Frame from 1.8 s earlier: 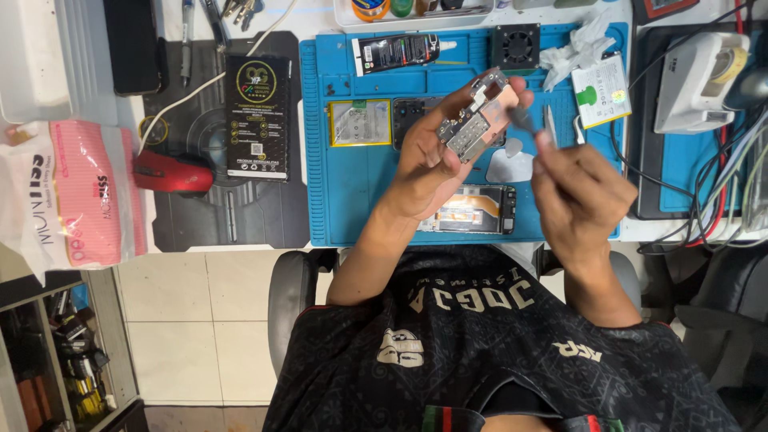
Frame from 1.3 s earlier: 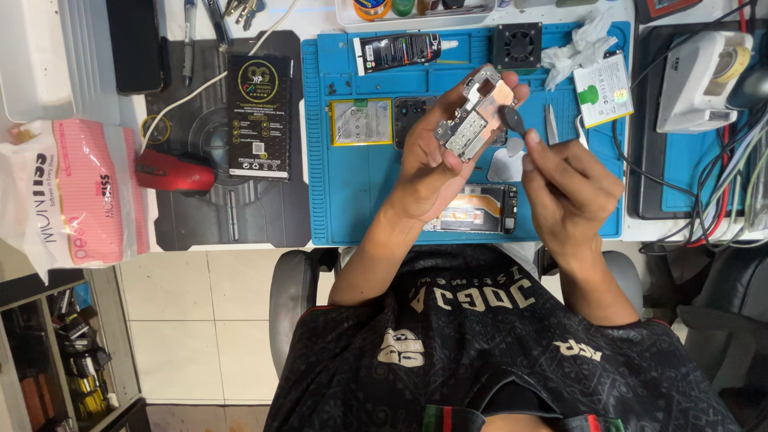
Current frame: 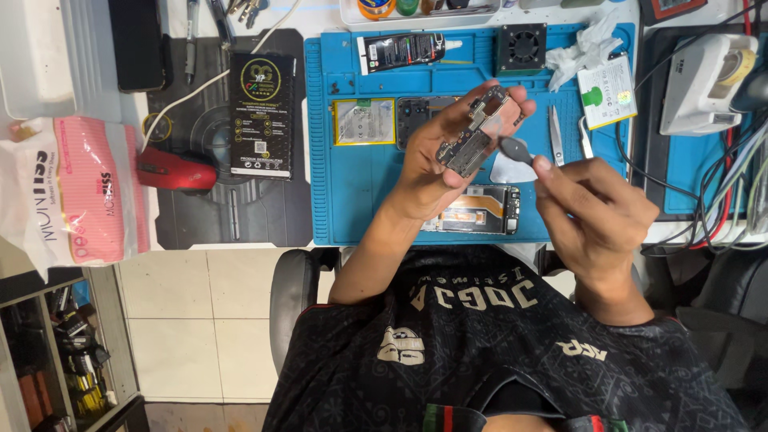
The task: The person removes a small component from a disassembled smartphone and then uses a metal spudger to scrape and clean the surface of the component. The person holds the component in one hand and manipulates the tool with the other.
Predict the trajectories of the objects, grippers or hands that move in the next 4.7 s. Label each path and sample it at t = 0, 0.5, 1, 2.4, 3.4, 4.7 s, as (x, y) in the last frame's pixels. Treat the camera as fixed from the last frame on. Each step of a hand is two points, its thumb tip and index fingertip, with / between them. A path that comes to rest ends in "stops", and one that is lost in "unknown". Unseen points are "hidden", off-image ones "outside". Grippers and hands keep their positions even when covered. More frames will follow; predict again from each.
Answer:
phone circuit board with copper shield: (480, 131) (466, 126) (472, 122) (480, 117) (477, 110) (501, 122)
black toothbrush-like cleaning tool: (539, 164) (519, 179) (527, 154) (514, 129) (514, 131) (509, 165)
left hand: (456, 179)/(490, 91) (448, 174)/(476, 84) (451, 175)/(477, 79) (463, 168)/(483, 81) (462, 163)/(479, 77) (481, 176)/(505, 87)
right hand: (535, 178)/(533, 157) (527, 191)/(520, 166) (524, 174)/(525, 148) (514, 160)/(509, 132) (513, 160)/(509, 133) (520, 179)/(515, 150)

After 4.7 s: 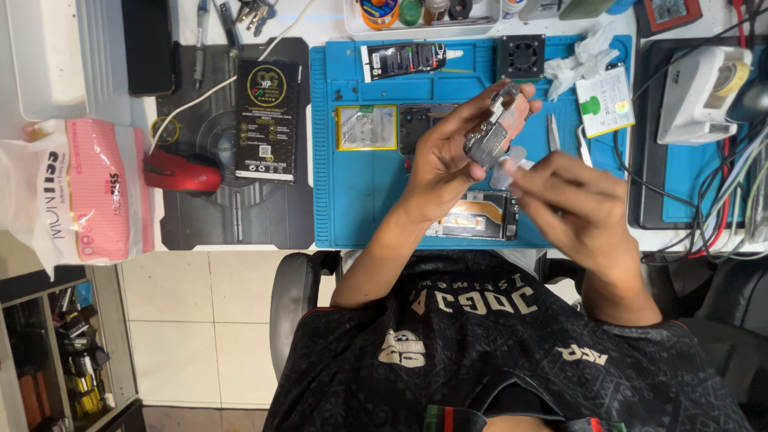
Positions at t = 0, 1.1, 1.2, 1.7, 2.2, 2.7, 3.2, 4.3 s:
black toothbrush-like cleaning tool: (506, 168) (514, 148) (502, 173) (507, 171) (506, 176) (487, 170) (494, 165) (500, 159)
right hand: (518, 181)/(512, 153) (517, 176)/(512, 147) (515, 183)/(508, 155) (523, 179)/(517, 154) (514, 192)/(511, 164) (509, 192)/(494, 164) (510, 183)/(500, 155) (513, 173)/(501, 148)

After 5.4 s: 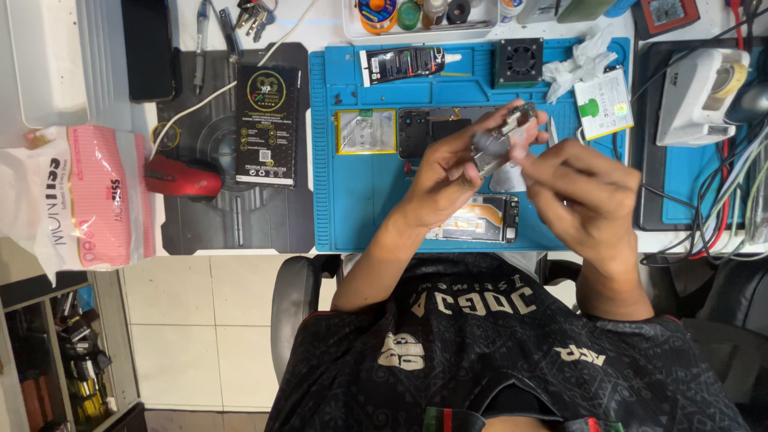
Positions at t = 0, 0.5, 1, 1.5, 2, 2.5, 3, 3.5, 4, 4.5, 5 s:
phone circuit board with copper shield: (505, 138) (511, 140) (502, 129) (489, 122) (490, 128) (491, 130) (492, 133) (490, 134) (493, 136) (486, 134) (484, 135)
black toothbrush-like cleaning tool: (516, 157) (517, 159) (517, 154) (510, 153) (502, 174) (513, 172) (509, 180) (509, 179) (507, 181) (510, 181) (524, 184)
left hand: (473, 171)/(512, 106) (478, 174)/(515, 109) (468, 166)/(504, 96) (467, 166)/(483, 86) (475, 176)/(487, 86) (476, 180)/(491, 89) (479, 186)/(494, 92) (476, 190)/(493, 93) (480, 189)/(495, 95) (476, 187)/(488, 93) (473, 183)/(486, 90)
right hand: (524, 169)/(516, 145) (526, 163)/(520, 142) (522, 171)/(520, 152) (510, 181)/(504, 154) (510, 182)/(504, 157) (521, 184)/(513, 159) (524, 191)/(512, 162) (523, 190)/(513, 163) (523, 192)/(512, 167) (527, 191)/(517, 167) (530, 183)/(523, 156)

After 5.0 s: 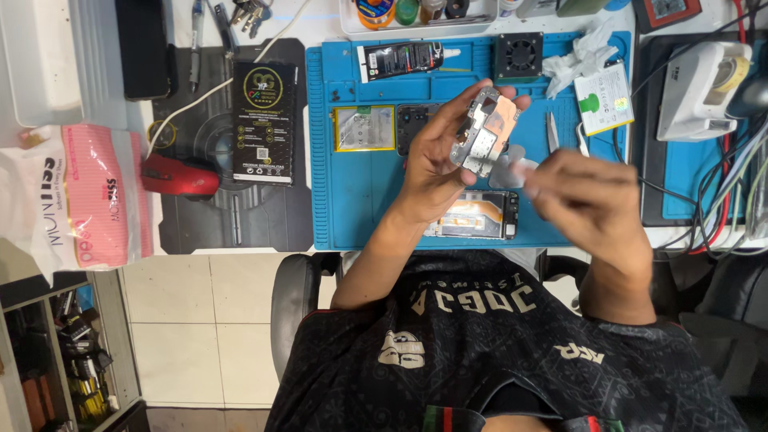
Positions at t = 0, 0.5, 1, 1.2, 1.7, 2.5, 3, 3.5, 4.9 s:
phone circuit board with copper shield: (485, 132) (483, 132) (479, 139) (477, 139) (478, 135) (488, 147) (491, 149) (491, 146) (493, 131)
black toothbrush-like cleaning tool: (526, 181) (528, 182) (541, 157) (534, 169) (552, 148) (569, 112) (574, 115) (573, 116) (526, 155)
left hand: (474, 181)/(486, 87) (465, 176)/(486, 88) (455, 184)/(486, 96) (454, 186)/(486, 97) (461, 183)/(482, 95) (464, 189)/(496, 116) (466, 184)/(494, 117) (459, 176)/(498, 111) (468, 174)/(493, 103)
right hand: (532, 181)/(524, 154) (533, 188)/(526, 162) (544, 167)/(549, 146) (545, 173)/(546, 152) (550, 166)/(555, 144) (566, 140)/(564, 117) (559, 139)/(561, 113) (561, 143)/(561, 120) (525, 180)/(525, 152)

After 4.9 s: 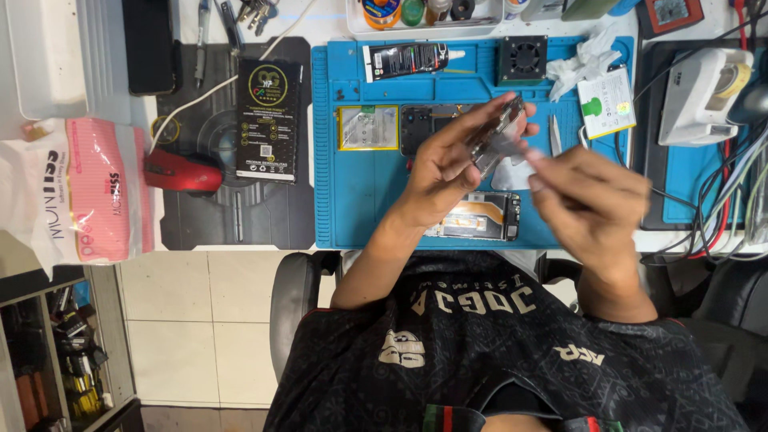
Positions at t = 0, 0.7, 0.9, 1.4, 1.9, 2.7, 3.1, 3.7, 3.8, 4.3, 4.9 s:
phone circuit board with copper shield: (498, 132) (500, 131) (501, 132) (510, 125) (500, 140) (494, 135) (490, 141) (484, 112) (487, 118) (483, 117) (477, 112)
black toothbrush-like cleaning tool: (530, 157) (558, 154) (560, 151) (578, 118) (547, 120) (502, 161) (530, 144) (533, 128) (535, 152) (549, 133) (520, 146)
left hand: (473, 175)/(498, 105) (501, 170)/(492, 91) (519, 161)/(496, 93) (483, 144)/(474, 114) (478, 166)/(500, 108) (469, 166)/(497, 100) (467, 160)/(497, 102) (464, 145)/(484, 83) (467, 144)/(483, 80) (460, 144)/(479, 82) (450, 141)/(472, 79)
right hand: (529, 182)/(529, 154) (515, 189)/(543, 140) (512, 174)/(541, 146) (539, 138)/(549, 125) (527, 150)/(525, 127) (516, 169)/(517, 154) (537, 147)/(543, 129) (532, 158)/(537, 137) (525, 167)/(530, 148) (542, 154)/(545, 134) (534, 149)/(536, 130)

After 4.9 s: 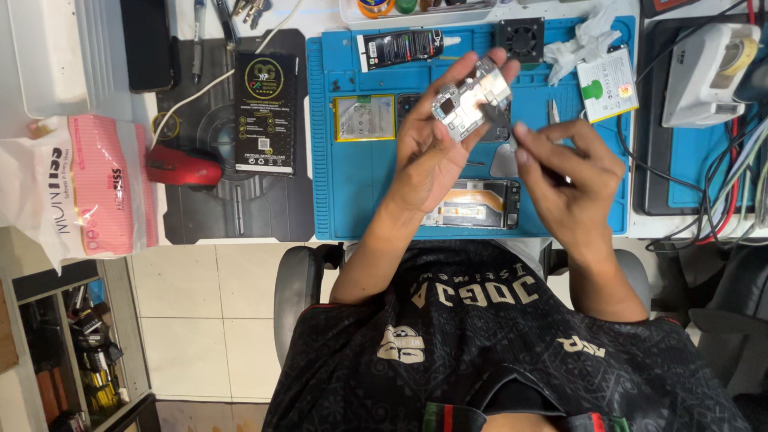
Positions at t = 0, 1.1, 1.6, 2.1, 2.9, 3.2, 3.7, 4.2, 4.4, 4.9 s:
phone circuit board with copper shield: (472, 100) (501, 115) (510, 114) (484, 120) (467, 103) (464, 107) (476, 113) (485, 124) (494, 149) (468, 164)
black toothbrush-like cleaning tool: (518, 134) (571, 93) (582, 93) (548, 94) (509, 150) (527, 133) (525, 150) (581, 117) (556, 116) (521, 127)
black smartphone: (150, 43) hidden (154, 38) (140, 61) (140, 61) (140, 61) (140, 61) (140, 61) (140, 61) hidden
right hand: (533, 138)/(534, 117) (535, 117)/(533, 129) (546, 119)/(543, 128) (520, 129)/(519, 133) (505, 157)/(501, 148) (517, 142)/(519, 123) (522, 156)/(525, 133) (546, 137)/(558, 114) (514, 136)/(514, 124) (490, 153)/(494, 148)

